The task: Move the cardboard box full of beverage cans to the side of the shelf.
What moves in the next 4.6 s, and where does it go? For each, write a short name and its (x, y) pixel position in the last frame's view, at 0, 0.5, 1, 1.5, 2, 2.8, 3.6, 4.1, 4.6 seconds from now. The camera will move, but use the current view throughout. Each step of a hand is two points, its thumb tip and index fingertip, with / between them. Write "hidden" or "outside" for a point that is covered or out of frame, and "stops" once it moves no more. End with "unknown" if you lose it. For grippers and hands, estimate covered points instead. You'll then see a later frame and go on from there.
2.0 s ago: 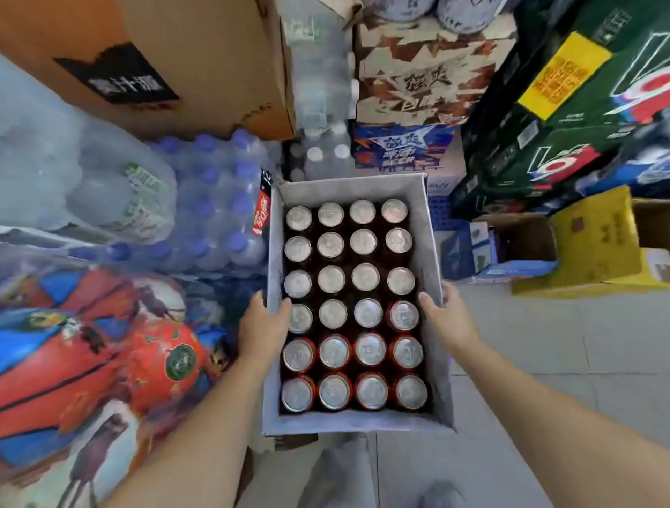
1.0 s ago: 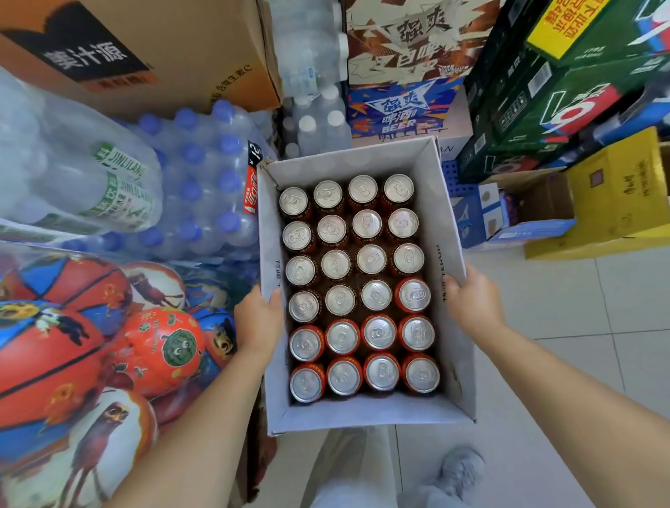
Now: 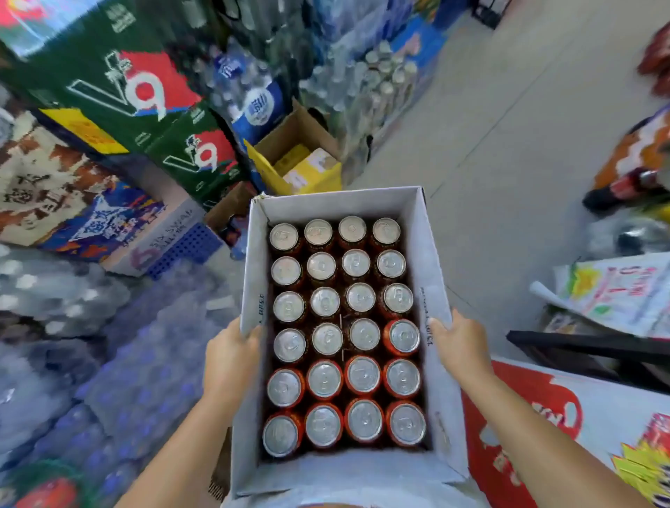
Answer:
open cardboard box of cans: (343, 340) (501, 183) (624, 25) outside outside outside outside outside outside
left hand: (254, 327)/(256, 342) (428, 139)/(431, 147) outside outside outside outside outside outside outside
right hand: (435, 320)/(438, 326) (598, 199)/(592, 206) outside outside outside outside outside outside outside

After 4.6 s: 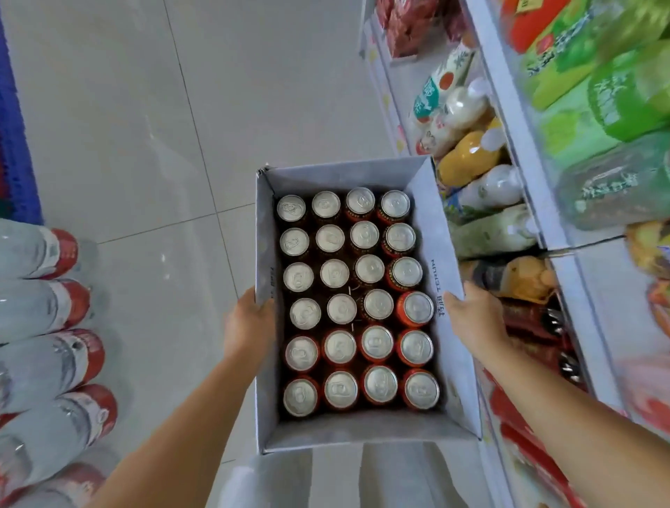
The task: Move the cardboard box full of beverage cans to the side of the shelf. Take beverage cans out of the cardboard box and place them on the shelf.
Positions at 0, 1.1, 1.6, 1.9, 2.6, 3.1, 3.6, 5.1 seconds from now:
open cardboard box of cans: (358, 304) (357, 266) (362, 270) stops
red herbal tea can: (368, 270) (368, 270) (360, 252) (361, 253) outside hidden hidden hidden
red herbal tea can: (334, 274) (334, 274) (343, 260) (343, 261) (440, 219) hidden hidden hidden
left hand: (267, 300)/(273, 304) (317, 271)/(299, 259) (351, 267)/(333, 252) (354, 265)/(337, 257) (466, 273)/(454, 181) unknown
right hand: (451, 293)/(461, 306) (408, 261)/(408, 255) (358, 265)/(368, 242) (356, 266)/(368, 248) (534, 265)/(584, 191) unknown

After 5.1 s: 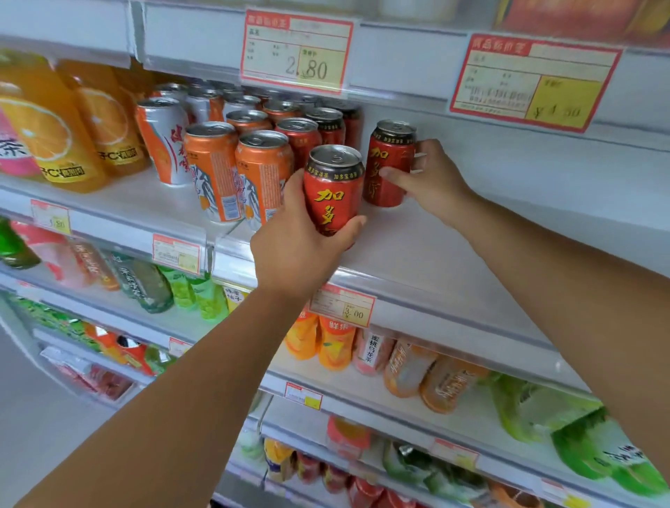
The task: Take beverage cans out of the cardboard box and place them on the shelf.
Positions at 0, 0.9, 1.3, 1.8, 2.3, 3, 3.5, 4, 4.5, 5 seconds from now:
red herbal tea can: (389, 163) (378, 144) (380, 129) stops
red herbal tea can: (334, 191) (332, 189) (332, 199) (370, 168) (366, 159) hidden hidden hidden hidden hidden
red herbal tea can: outside outside outside outside outside outside outside outside outside (56, 390)
left hand: (363, 215)/(305, 168) (361, 213)/(303, 169) (327, 257)/(300, 206) (308, 289)/(278, 243) (307, 292)/(280, 246) outside outside outside outside (9, 436)/outside
right hand: (379, 171)/(405, 153) (367, 161)/(403, 149) (334, 241)/(335, 174) (351, 189)/(386, 159) (340, 178)/(375, 166) (153, 478)/(141, 468) outside outside outside/(174, 502) (29, 431)/(75, 352)

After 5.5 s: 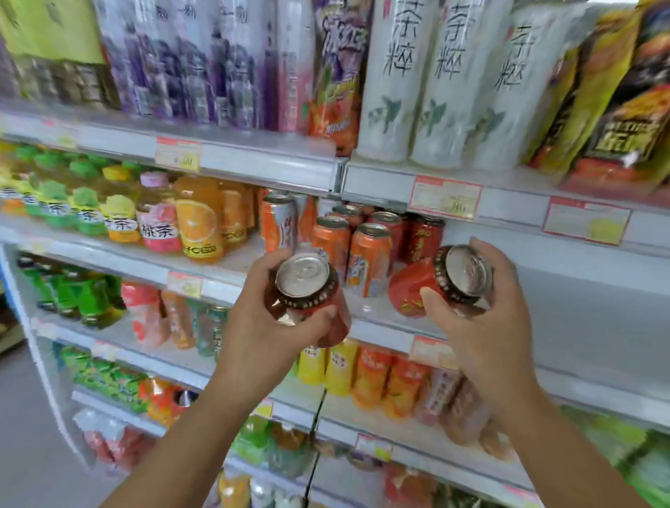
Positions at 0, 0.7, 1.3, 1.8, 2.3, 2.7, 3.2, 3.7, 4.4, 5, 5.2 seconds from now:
red herbal tea can: (440, 281) (427, 260) (423, 234) stops
red herbal tea can: (312, 296) (346, 302) (371, 293) (422, 273) (412, 270) (412, 264) stops
red herbal tea can: outside outside outside outside outside outside outside outside outside (275, 481) (314, 427)
red herbal tea can: outside outside outside outside outside outside outside outside outside (187, 507) (220, 448)
left hand: (337, 319)/(303, 259) (365, 312)/(341, 263) (391, 299)/(370, 253) (385, 310)/(377, 279) (369, 332)/(363, 302) (269, 392)/(269, 369) outside outside outside outside/(184, 479) (229, 442)/(218, 403)
right hand: (419, 293)/(465, 244) (414, 275)/(442, 247) (411, 290)/(420, 244) (405, 286)/(430, 254) (398, 284)/(427, 255) (380, 373)/(379, 357) outside outside outside outside/(255, 450) (273, 458)/(303, 396)

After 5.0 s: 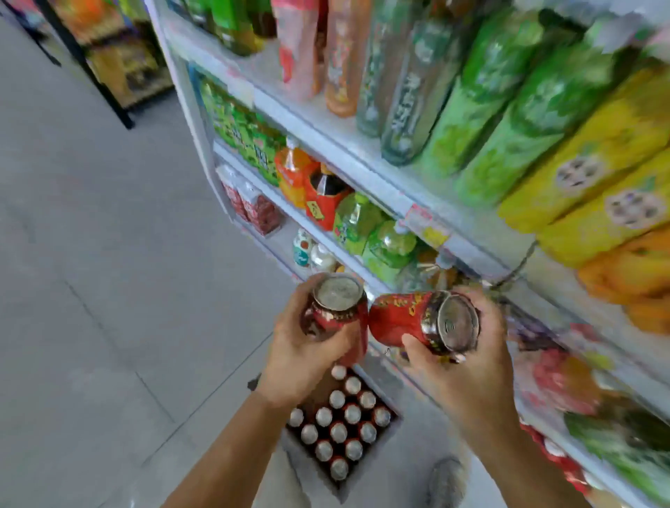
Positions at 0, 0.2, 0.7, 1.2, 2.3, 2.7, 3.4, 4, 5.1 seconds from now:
red herbal tea can: (424, 320) (560, 306) hidden outside outside hidden hidden hidden hidden
red herbal tea can: (339, 317) (413, 282) hidden outside hidden hidden outside outside hidden
left hand: (359, 332)/(338, 285) (496, 300)/(455, 212) unknown
right hand: (397, 346)/(447, 295) (667, 405)/outside unknown

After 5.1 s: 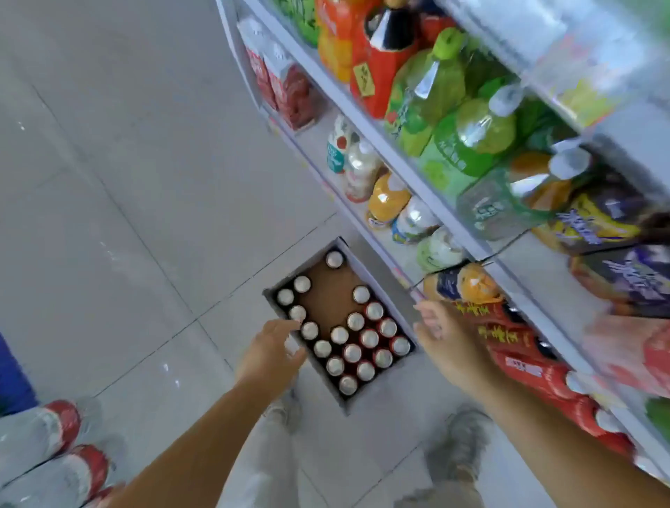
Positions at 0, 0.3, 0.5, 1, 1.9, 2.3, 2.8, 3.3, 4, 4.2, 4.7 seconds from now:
red herbal tea can: (361, 295) (361, 295) (361, 295) (356, 294) (408, 297) hidden hidden hidden hidden hidden hidden
red herbal tea can: (297, 314) (297, 314) (297, 314) (301, 310) (331, 299) hidden hidden hidden hidden hidden hidden
left hand: (303, 345)/(302, 324) (300, 333)/(296, 318) (311, 326)/(306, 308) (313, 315)/(297, 306) (342, 311)/(325, 280) unknown
right hand: (415, 327)/(412, 309) (362, 317)/(363, 310) (355, 308)/(360, 296) (352, 303)/(359, 283) (400, 307)/(422, 276) unknown

